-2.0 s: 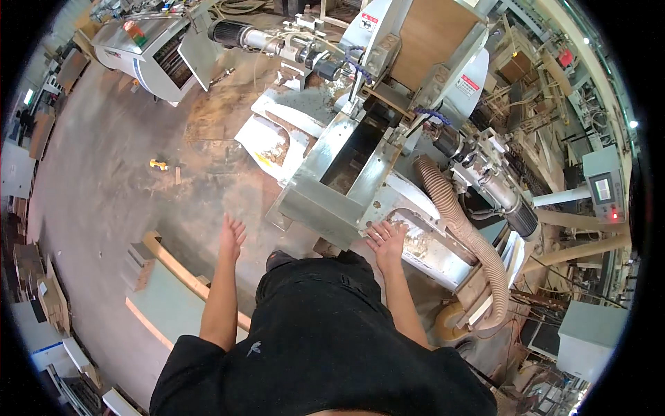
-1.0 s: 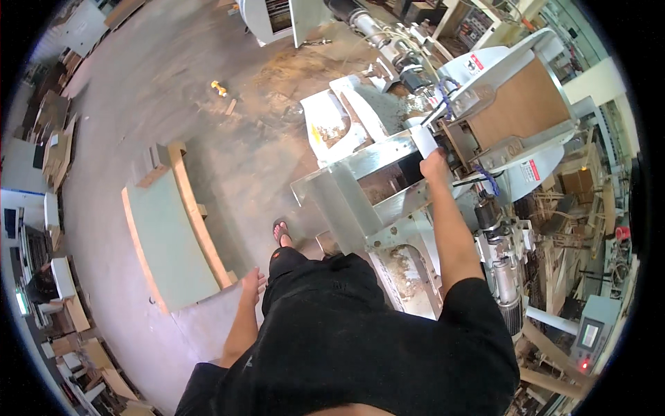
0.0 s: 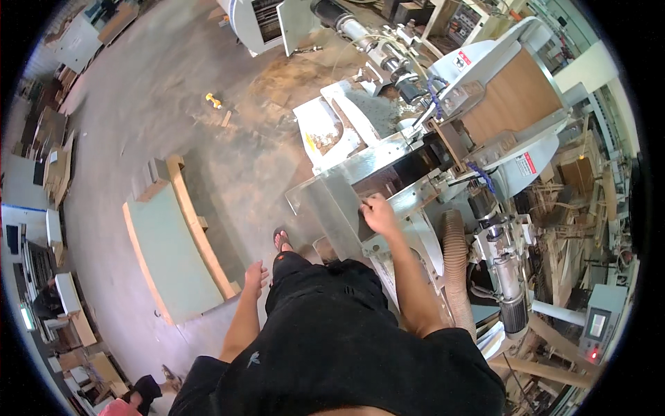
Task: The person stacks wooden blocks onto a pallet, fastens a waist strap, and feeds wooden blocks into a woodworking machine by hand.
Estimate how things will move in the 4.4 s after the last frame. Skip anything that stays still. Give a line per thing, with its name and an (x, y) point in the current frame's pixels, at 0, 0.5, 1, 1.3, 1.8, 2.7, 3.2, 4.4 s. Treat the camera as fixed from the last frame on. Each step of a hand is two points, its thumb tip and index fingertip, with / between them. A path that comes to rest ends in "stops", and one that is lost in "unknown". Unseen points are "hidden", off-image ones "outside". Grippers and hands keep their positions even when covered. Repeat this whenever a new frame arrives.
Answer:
grey laminated wooden block: hidden hidden hidden hidden (434, 162) (434, 162) (434, 162) (387, 170)
left hand: (260, 262)/(263, 264) (260, 266)/(261, 271) (265, 256)/(267, 259) (277, 257)/(278, 260) (282, 266)/(285, 274) (276, 262)/(278, 270) (271, 264)/(273, 271) (254, 271)/(258, 275)
right hand: (362, 206)/(364, 203) (369, 210)/(368, 207) (377, 206)/(372, 204) (390, 207)/(382, 206) (385, 205)/(381, 205) (385, 208)/(380, 206) (383, 203)/(385, 200) (387, 182)/(392, 170)

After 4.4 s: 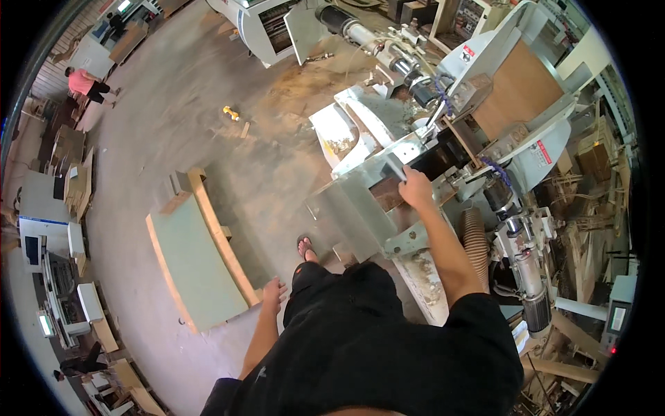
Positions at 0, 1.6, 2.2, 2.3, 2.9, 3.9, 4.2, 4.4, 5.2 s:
grey laminated wooden block: (399, 170) (369, 208) hidden hidden hidden hidden hidden hidden hidden
grey laminated wooden block: hidden (435, 150) (379, 199) (371, 202) (366, 206) stops
left hand: (276, 278)/(281, 281) (274, 273)/(277, 275) (277, 288)/(281, 290) (272, 275)/(277, 278) (280, 298)/(285, 302) (248, 250)/(251, 258) (251, 232)/(253, 235) (256, 226)/(258, 228) (259, 259)/(263, 263)
right hand: (402, 182)/(406, 170) (440, 164)/(447, 155) (390, 197)/(393, 196) (381, 199)/(382, 197) (413, 209)/(411, 209) (395, 265)/(392, 264) (390, 289)/(388, 287) (395, 286)/(392, 284) (430, 170)/(446, 162)

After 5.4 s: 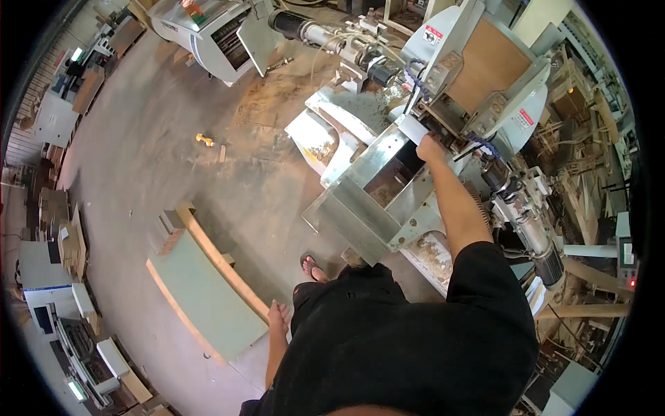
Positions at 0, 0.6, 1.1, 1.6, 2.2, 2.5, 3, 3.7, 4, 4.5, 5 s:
grey laminated wooden block: (417, 133) (374, 187) (369, 211) (372, 214) (369, 206) (367, 207) (367, 207) (367, 207) (367, 207) hidden hidden
grey laminated wooden block: hidden hidden hidden hidden (474, 157) (474, 157) (474, 157) (403, 157) (390, 182) (367, 216) (364, 208)
left hand: (273, 301)/(280, 303) (271, 286)/(278, 289) (271, 277)/(273, 280) (273, 243)/(277, 247) (348, 225)/(367, 246) (342, 226)/(366, 237) (326, 243)/(346, 251) (292, 317)/(298, 322) (273, 293)/(281, 299) (272, 272)/(278, 276) (270, 275)/(276, 280)
right hand: (424, 146)/(435, 134) (392, 184)/(388, 179) (373, 208)/(372, 199) (383, 212)/(380, 206) (374, 211)/(373, 209) (370, 216)/(371, 213) (395, 197)/(396, 193) (416, 163)/(419, 159) (409, 181)/(409, 174) (383, 206)/(384, 203) (391, 210)/(398, 204)

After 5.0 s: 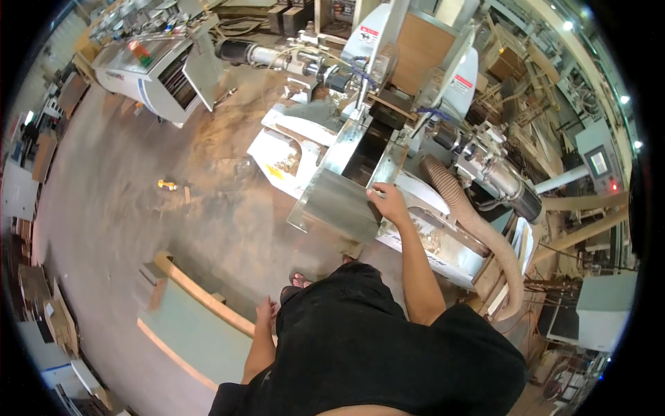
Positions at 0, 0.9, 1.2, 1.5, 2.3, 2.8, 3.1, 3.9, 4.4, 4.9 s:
grey laminated wooden block: hidden (385, 120) (385, 120) (373, 120) (375, 161) (371, 171) (357, 185) (339, 201) (343, 210) (343, 210)
grey laminated wooden block: hidden hidden hidden hidden hidden hidden hidden (412, 107) (412, 107) (381, 111)
left hand: (267, 295)/(273, 300) (269, 296)/(273, 298) (270, 294)/(275, 297) (280, 313)/(287, 316) (268, 291)/(273, 293) (272, 295)/(275, 298) (270, 297)/(273, 300) (270, 291)/(273, 295) (273, 296)/(276, 300) (283, 313)/(290, 315)
right hand: (370, 193)/(374, 187) (369, 189)/(370, 185) (374, 162)/(377, 157) (382, 133)/(387, 119) (383, 170)/(383, 162) (390, 174)/(389, 166) (370, 179)/(367, 173) (356, 203)/(356, 196) (377, 176)/(378, 170) (381, 134)/(386, 125)

